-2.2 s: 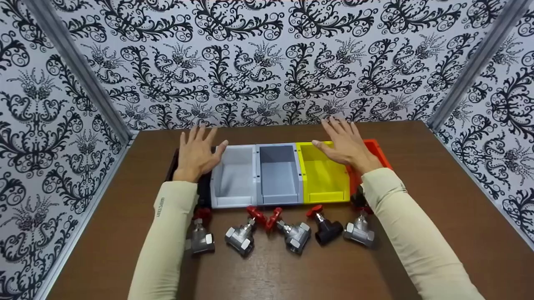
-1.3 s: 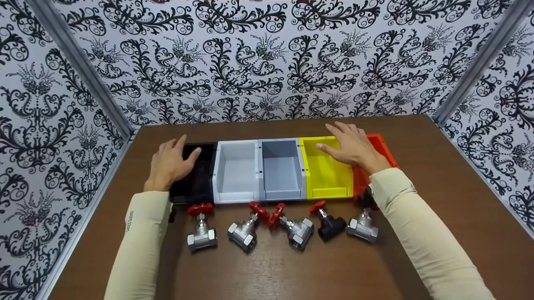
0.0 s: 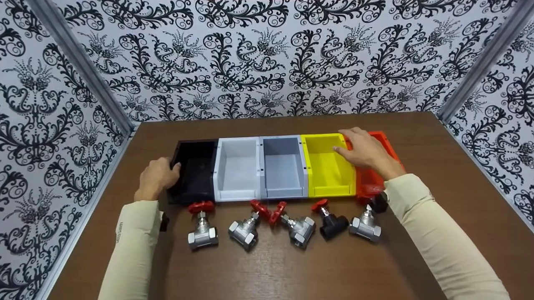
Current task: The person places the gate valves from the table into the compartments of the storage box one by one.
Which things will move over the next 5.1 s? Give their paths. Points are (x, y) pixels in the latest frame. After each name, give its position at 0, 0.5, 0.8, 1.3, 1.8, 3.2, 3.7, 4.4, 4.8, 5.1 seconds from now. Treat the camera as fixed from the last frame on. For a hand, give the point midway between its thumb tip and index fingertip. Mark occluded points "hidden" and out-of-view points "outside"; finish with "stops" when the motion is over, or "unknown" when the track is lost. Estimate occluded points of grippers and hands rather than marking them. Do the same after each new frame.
right hand: (338, 142) (340, 144) (343, 145) (344, 149) (348, 153) (376, 177) (385, 185) (383, 206) (380, 210) (378, 210)

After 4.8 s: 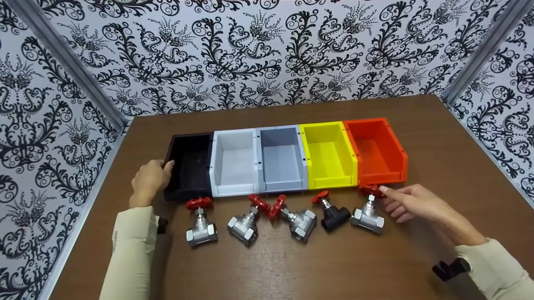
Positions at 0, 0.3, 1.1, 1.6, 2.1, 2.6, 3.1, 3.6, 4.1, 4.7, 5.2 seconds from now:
silver gate valve with red handwheel: (368, 212) (368, 212) (368, 212) (369, 212) (369, 211) (370, 211) (371, 211) (374, 209) (375, 208) (375, 204) (380, 191)
right hand: (383, 201) (380, 201) (374, 202) (371, 203) (369, 205) (368, 206) (367, 207) (368, 203) (369, 201) (371, 197) (377, 185)

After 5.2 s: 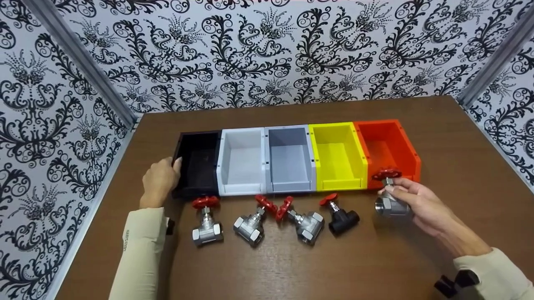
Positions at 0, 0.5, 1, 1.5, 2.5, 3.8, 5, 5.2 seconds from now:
silver gate valve with red handwheel: (390, 196) (395, 181) (393, 166) (392, 158) (386, 153) (380, 148) stops
right hand: (388, 189) (393, 172) (393, 156) (392, 148) (383, 142) (378, 139) (377, 144) (377, 145)

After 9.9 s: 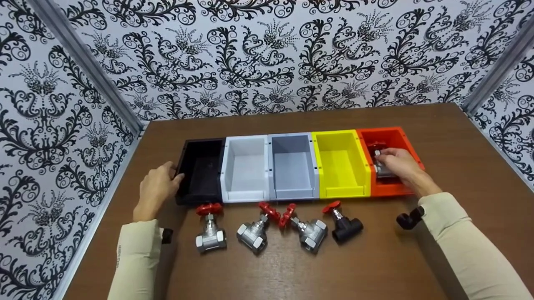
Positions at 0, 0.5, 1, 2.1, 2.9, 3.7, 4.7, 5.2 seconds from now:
right hand: (378, 156) (380, 156) (380, 156) (383, 152) (382, 158) (369, 179) (357, 193) (353, 201)

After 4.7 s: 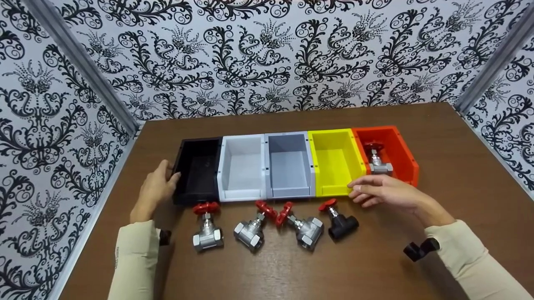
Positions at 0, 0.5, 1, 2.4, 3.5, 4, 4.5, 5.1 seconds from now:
black gate valve with red handwheel: (339, 220) (339, 220) (339, 220) (340, 224) (341, 216) (339, 215) (339, 215) (340, 208)
right hand: (353, 191) (349, 199) (344, 208) (335, 222) (334, 212) (332, 214) (333, 215) (336, 206)

